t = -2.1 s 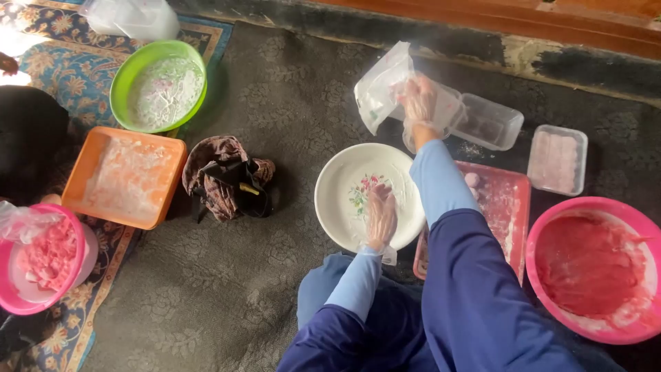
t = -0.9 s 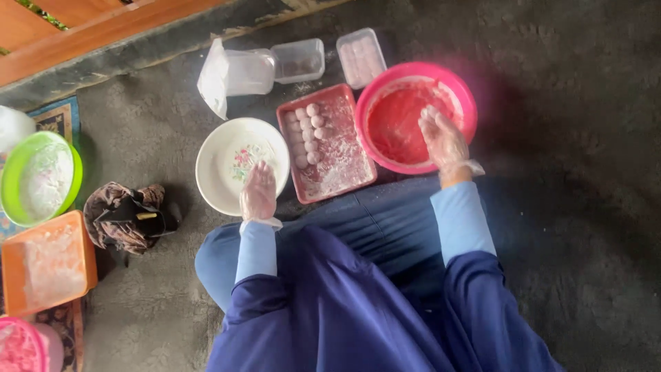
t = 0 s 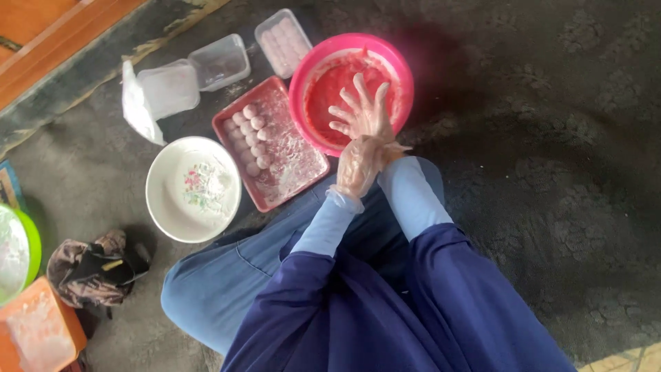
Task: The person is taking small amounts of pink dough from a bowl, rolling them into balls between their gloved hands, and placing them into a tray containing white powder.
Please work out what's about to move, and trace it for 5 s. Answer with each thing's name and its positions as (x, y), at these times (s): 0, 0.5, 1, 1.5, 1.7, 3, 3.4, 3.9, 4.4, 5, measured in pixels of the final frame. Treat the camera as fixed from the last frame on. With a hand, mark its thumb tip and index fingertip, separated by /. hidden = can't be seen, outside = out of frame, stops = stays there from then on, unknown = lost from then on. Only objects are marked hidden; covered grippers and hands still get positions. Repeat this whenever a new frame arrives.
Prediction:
small piece of pink dough: hidden hidden hidden hidden hidden (306, 123) (280, 159) (245, 191) (228, 210) (229, 214)
left hand: (393, 154)/(384, 141) (338, 138)/(340, 137) (332, 150)/(321, 140) (329, 156)/(323, 145) (328, 156)/(323, 146) (326, 152)/(319, 145) (268, 152)/(283, 146) (254, 194)/(249, 184) (217, 210)/(225, 199) (228, 210)/(229, 204)
right hand: (388, 85)/(359, 76) (351, 93)/(352, 89) (326, 140)/(308, 116) (319, 144)/(315, 142) (312, 147)/(304, 143) (318, 105)/(309, 104) (278, 159)/(281, 139) (231, 197)/(232, 168) (229, 207)/(225, 198) (228, 220)/(221, 210)

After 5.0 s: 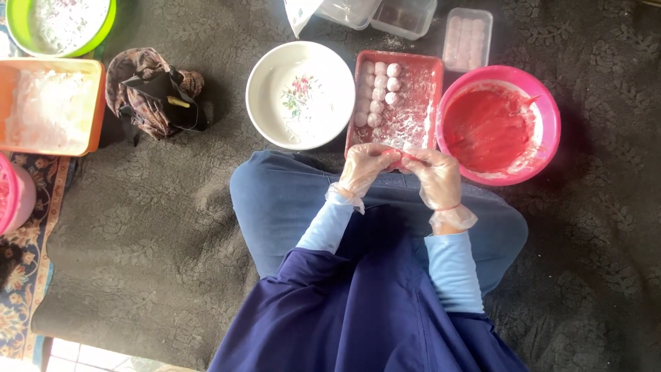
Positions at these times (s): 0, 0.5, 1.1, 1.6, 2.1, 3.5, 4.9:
small piece of pink dough: (399, 158) (406, 154) (400, 130) (392, 140) (399, 144) (395, 137) (399, 131)
left hand: (400, 154)/(398, 149) (390, 145)/(388, 143) (399, 128)/(401, 122) (395, 135)/(393, 129) (387, 135)/(384, 134) (394, 130)/(397, 126) (404, 132)/(403, 122)
right hand: (399, 163)/(402, 151) (428, 154)/(435, 145) (404, 136)/(405, 123) (384, 142)/(389, 123) (415, 143)/(420, 133) (395, 141)/(411, 108) (405, 155)/(407, 120)

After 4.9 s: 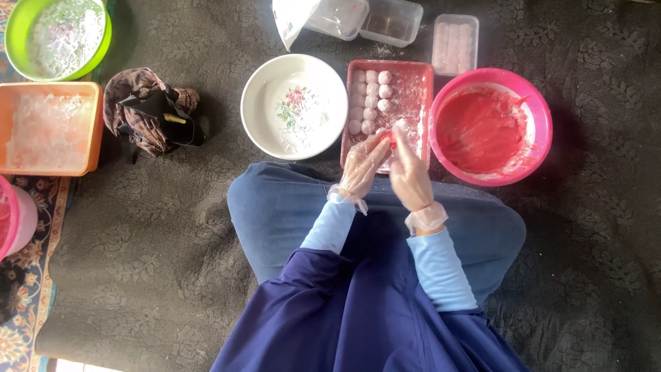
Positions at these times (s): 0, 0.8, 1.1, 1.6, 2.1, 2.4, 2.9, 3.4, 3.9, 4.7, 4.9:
small piece of pink dough: (388, 138) (390, 148) (395, 150) (397, 146) (382, 143) (381, 147) (389, 151) (394, 151) (382, 144) (389, 149) (390, 149)
left hand: (393, 139)/(392, 129) (389, 143)/(387, 141) (384, 144)/(380, 143) (385, 146)/(385, 139) (382, 142)/(381, 133) (392, 151)/(391, 142) (383, 146)/(380, 143) (375, 146)/(373, 145) (388, 147)/(384, 137) (386, 143)/(385, 140) (389, 140)/(384, 138)
right hand: (396, 161)/(395, 127) (388, 152)/(389, 142) (408, 152)/(413, 142) (411, 146)/(416, 135) (393, 153)/(393, 126) (379, 155)/(376, 135) (396, 154)/(399, 143) (412, 155)/(416, 145) (394, 167)/(394, 131) (387, 158)/(388, 145) (396, 152)/(399, 140)

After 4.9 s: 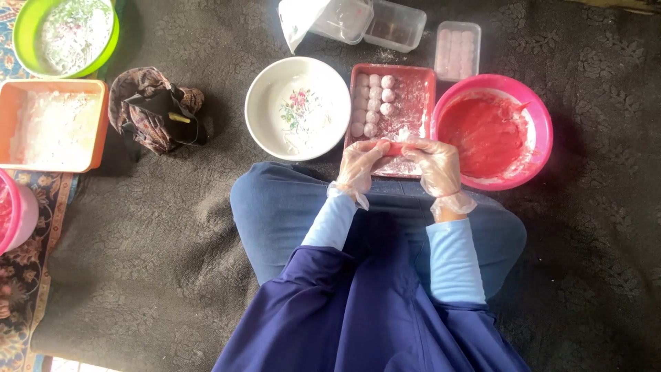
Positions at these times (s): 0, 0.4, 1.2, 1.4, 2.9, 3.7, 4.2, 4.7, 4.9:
small piece of pink dough: (395, 149) (403, 147) (403, 166) (412, 186) (410, 143) (396, 145) (392, 142) (394, 137) (394, 137)
left hand: (394, 140)/(389, 138) (387, 139)/(385, 138) (418, 169)/(406, 153) (410, 178)/(405, 167) (400, 138)/(397, 134) (389, 142)/(386, 137) (391, 137)/(388, 136) (380, 134)/(377, 131) (377, 133)/(376, 130)
right hand: (401, 152)/(404, 140) (418, 150)/(422, 141) (422, 190)/(418, 153) (406, 203)/(422, 170) (420, 144)/(423, 132) (427, 146)/(424, 147) (392, 141)/(395, 133) (404, 137)/(410, 126) (409, 134)/(414, 126)

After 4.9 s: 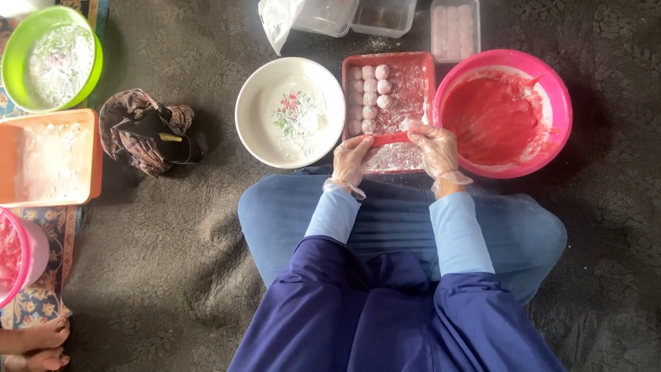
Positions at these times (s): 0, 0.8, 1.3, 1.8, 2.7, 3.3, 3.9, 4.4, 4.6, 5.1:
small piece of pink dough: (390, 138) (383, 142) (376, 145) (387, 141) (384, 143) (388, 145) (394, 141) (391, 136) (403, 140) (407, 137)
left hand: (371, 136)/(370, 133) (382, 139)/(381, 131) (379, 139)/(375, 135) (371, 138)/(369, 135) (388, 139)/(383, 130) (384, 137)/(379, 136) (384, 138)/(381, 132) (394, 133)/(390, 126) (402, 135)/(399, 130) (398, 131)/(395, 129)
right hand: (406, 134)/(410, 125) (374, 149)/(370, 127) (382, 146)/(382, 136) (403, 141)/(406, 130) (382, 151)/(374, 133) (400, 147)/(399, 138) (401, 141)/(403, 131) (398, 149)/(405, 118) (389, 151)/(393, 126) (419, 137)/(419, 126)

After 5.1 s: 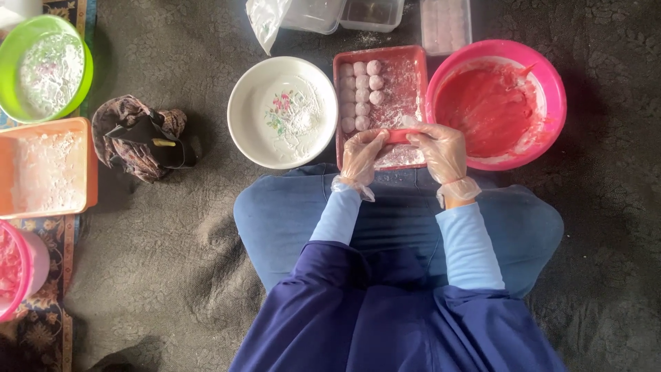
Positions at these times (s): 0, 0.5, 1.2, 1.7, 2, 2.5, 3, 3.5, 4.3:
small piece of pink dough: (399, 135) (401, 133) (390, 141) (385, 143) (390, 156) (386, 147) (374, 129) (376, 133) (418, 160)
left hand: (389, 129)/(386, 127) (390, 132)/(387, 125) (385, 134)/(387, 132) (387, 133)/(387, 134) (395, 147)/(394, 148) (393, 141)/(386, 141) (374, 124)/(373, 123) (375, 126)/(369, 127) (420, 155)/(414, 146)
right hand: (410, 135)/(409, 123) (409, 134)/(410, 125) (380, 149)/(385, 118) (380, 146)/(382, 134) (385, 160)/(386, 151) (395, 150)/(394, 146) (448, 122)/(455, 119) (452, 132)/(456, 115) (421, 163)/(424, 153)

